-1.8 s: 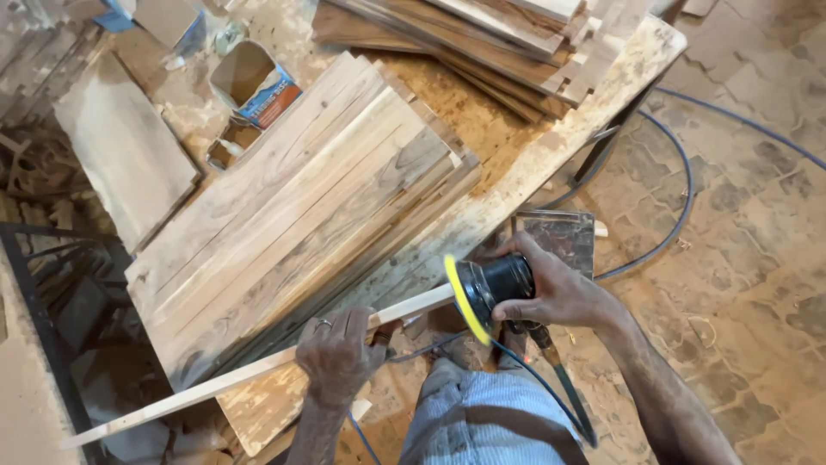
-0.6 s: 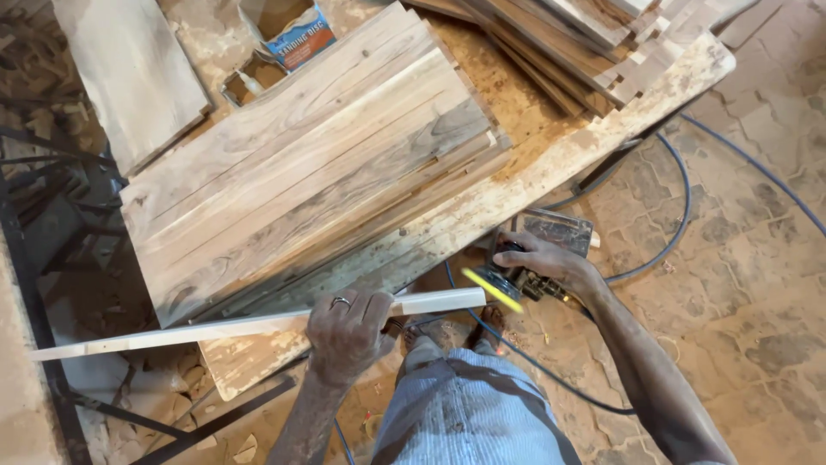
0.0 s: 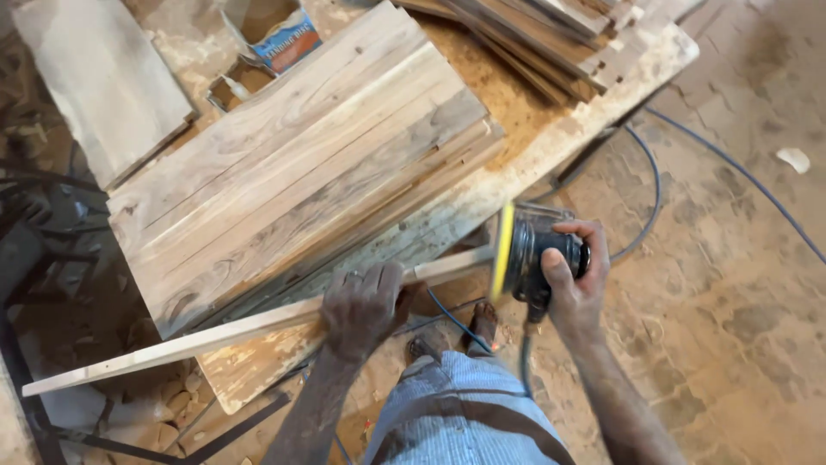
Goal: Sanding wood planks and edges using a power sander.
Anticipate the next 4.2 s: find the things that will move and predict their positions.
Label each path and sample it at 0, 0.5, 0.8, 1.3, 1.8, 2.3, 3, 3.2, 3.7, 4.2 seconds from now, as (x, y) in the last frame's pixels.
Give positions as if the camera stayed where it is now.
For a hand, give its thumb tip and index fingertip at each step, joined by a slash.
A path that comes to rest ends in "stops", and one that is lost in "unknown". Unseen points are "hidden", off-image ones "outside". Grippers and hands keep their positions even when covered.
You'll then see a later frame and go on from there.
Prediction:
black and yellow air sander: (534, 258) (510, 288) (506, 290) (542, 287) (570, 293) (576, 310) (579, 290) (565, 288) (541, 270) (546, 245)
glued wooden panel: (265, 323) (265, 338) (262, 345) (272, 327) (164, 205) (185, 233) (253, 327) (295, 336) (330, 317) (318, 302)
left hand: (424, 282)/(394, 284) (416, 290)/(392, 269) (420, 290)/(390, 273) (358, 262)/(289, 266) outside (415, 217)/(412, 192) (221, 284)/(225, 305) (255, 304)/(258, 319) (334, 317)/(296, 324) (332, 304)/(300, 300)
right hand: (549, 251)/(556, 232) (529, 282)/(533, 281) (524, 275)/(522, 275) (551, 288)/(599, 265) (580, 284)/(624, 273) (584, 303)/(625, 293) (592, 275)/(601, 266) (577, 273)/(586, 264) (551, 243)/(546, 246) (550, 215)/(543, 214)

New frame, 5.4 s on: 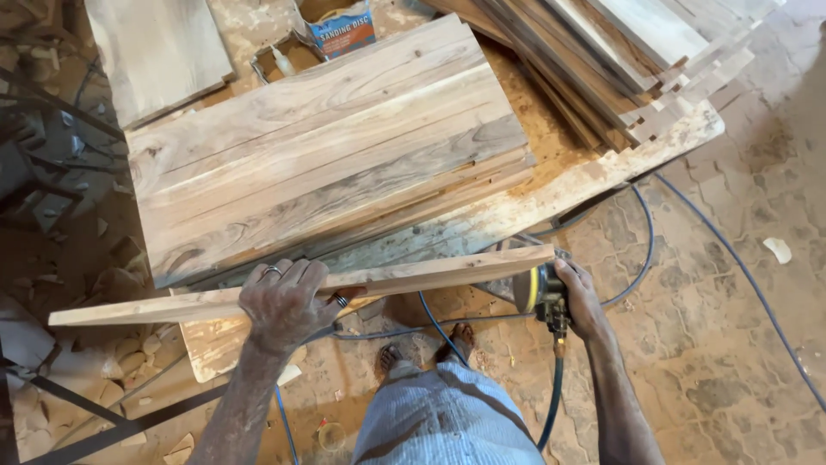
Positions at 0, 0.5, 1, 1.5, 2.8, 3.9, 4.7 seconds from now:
black and yellow air sander: (545, 289) (544, 285) (565, 267) (542, 313) (490, 184) (518, 154) (265, 244)
glued wooden panel: (316, 287) (321, 285) (319, 294) (331, 278) (274, 287) (286, 274) (289, 273)
left hand: (362, 289)/(316, 284) (362, 294)/(319, 287) (360, 308)/(315, 293) (360, 288)/(322, 275) (350, 252)/(315, 232) (156, 325)/(94, 313) (160, 315)/(115, 321)
right hand: (562, 262)/(545, 259) (561, 258)/(545, 263) (563, 238)/(555, 225) (543, 281)/(526, 284) (474, 167)/(520, 134) (497, 137)/(552, 100) (273, 280)/(260, 197)

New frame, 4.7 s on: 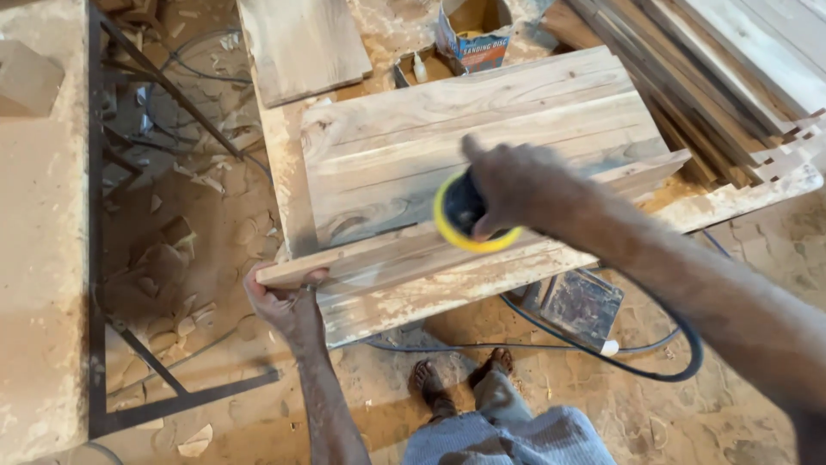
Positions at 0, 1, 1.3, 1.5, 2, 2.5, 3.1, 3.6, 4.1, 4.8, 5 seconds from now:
black and yellow air sander: (472, 209) (313, 265) (271, 283) (281, 276) (282, 291) (522, 222) (689, 203) (493, 244) (289, 283) (343, 276) (402, 261)
glued wooden panel: (445, 248) (512, 224) (511, 232) (513, 226) (513, 231) (420, 280) (442, 289) (435, 285) (446, 263) (501, 241) (505, 241)
left hand: (320, 269)/(273, 268) (320, 268)/(285, 261) (321, 264)/(269, 255) (323, 265)/(276, 257) (324, 272)/(279, 270) (291, 300)/(246, 314) (295, 330)/(249, 335) (330, 315)/(280, 311) (325, 291)/(268, 303) (290, 276)/(289, 278) (267, 285)/(261, 297)
right hand: (478, 243)/(474, 166) (327, 297)/(304, 218) (318, 295)/(293, 216) (325, 292)/(300, 213) (332, 296)/(310, 221) (519, 255)/(540, 176) (669, 208)/(680, 185) (499, 280)/(485, 224) (295, 317)/(283, 265) (352, 302)/(338, 266) (412, 289)/(414, 253)

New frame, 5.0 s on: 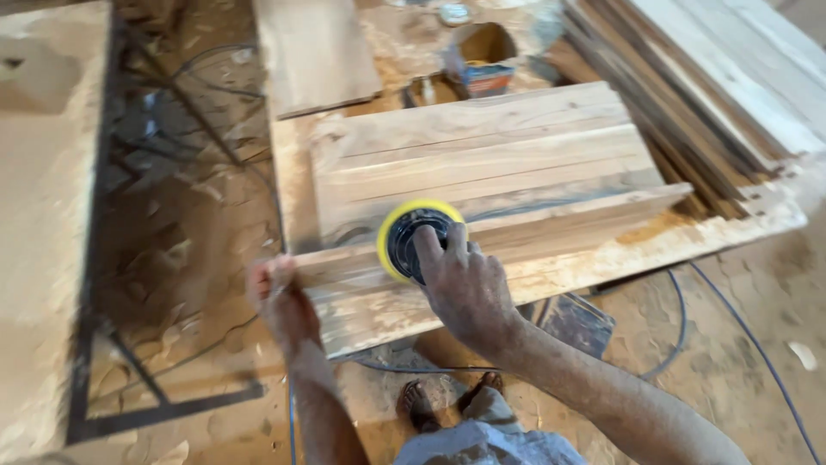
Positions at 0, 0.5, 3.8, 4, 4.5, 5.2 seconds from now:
black and yellow air sander: (419, 240) (573, 216) hidden (630, 194) (576, 107) (572, 110)
glued wooden panel: (510, 235) (481, 254) (683, 59) (713, 43) stops
left hand: (285, 262)/(278, 274) (281, 266)/(270, 277) (631, 56)/(653, 16) (556, 76)/(551, 41) (381, 163)/(348, 138) (381, 156)/(349, 137)
right hand: (427, 267)/(431, 232) (558, 244)/(605, 205) unknown

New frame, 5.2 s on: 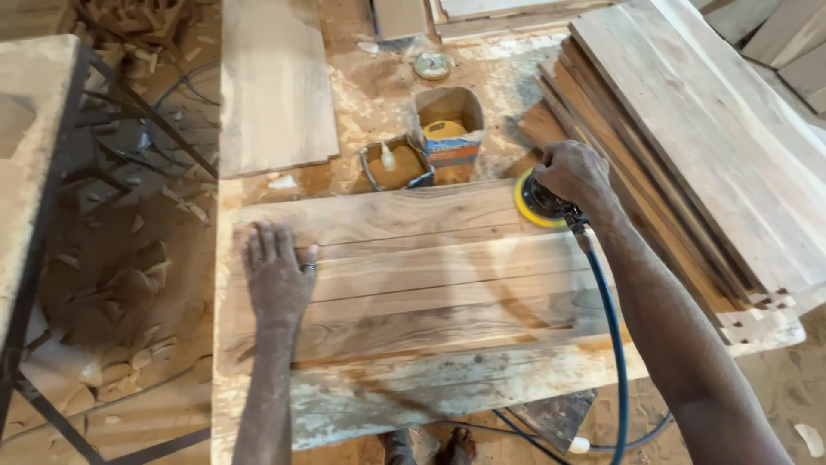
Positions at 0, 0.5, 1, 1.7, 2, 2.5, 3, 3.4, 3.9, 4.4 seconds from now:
black and yellow air sander: (547, 199) (457, 250) (411, 320) outside outside (541, 424) (538, 388) (535, 347) (572, 352) (563, 369)
worn brown sanding disc: hidden hidden hidden (494, 462) (513, 447) (518, 435) (516, 398) (477, 335) (520, 363) (541, 342)
left hand: (314, 245)/(280, 221) (317, 244)/(278, 220) (314, 245)/(284, 221) (450, 397)/(458, 344) (505, 449)/(514, 395) (501, 416)/(500, 369) (492, 352)/(490, 342) (500, 390)/(500, 390) (519, 449)/(508, 327) (505, 382)/(511, 360)
right hand: (537, 174)/(544, 165) (440, 231)/(458, 214) (400, 340)/(446, 305) (546, 463)/(523, 437) (560, 430)/(528, 398) (567, 414)/(537, 380) (567, 375)/(536, 362) (564, 332)/(538, 327) (597, 342)/(573, 320) (609, 339)/(568, 326)

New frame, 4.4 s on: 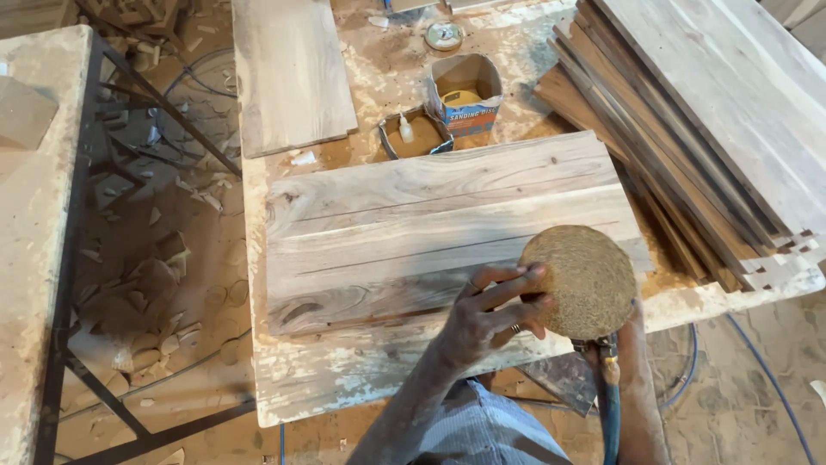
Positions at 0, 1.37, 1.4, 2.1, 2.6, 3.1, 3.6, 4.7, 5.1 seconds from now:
black and yellow air sander: (594, 316) (536, 304) (532, 306) (506, 238) (479, 177) stops
worn brown sanding disc: (577, 282) (500, 265) (493, 262) (193, 338) (227, 360) (235, 370) hidden hidden hidden
new yellow sanding disc: (461, 98) (461, 98) (461, 98) (461, 98) (461, 98) (461, 98) (454, 101) (454, 320) (480, 362)
left hand: (542, 324)/(549, 300) (468, 251)/(475, 270) (459, 246)/(469, 266) (165, 352)/(163, 358) (204, 371)/(209, 372) (230, 374)/(237, 370) (234, 371)/(234, 371) (450, 322)/(422, 305) (453, 345)/(457, 334)
right hand: (639, 282)/(596, 276) (571, 282)/(542, 287) (569, 283)/(542, 288) (524, 216)/(537, 216) (500, 173)/(515, 173) (466, 133)/(467, 132) (462, 118)/(462, 119) (493, 328)/(498, 322) (498, 349)/(503, 340)

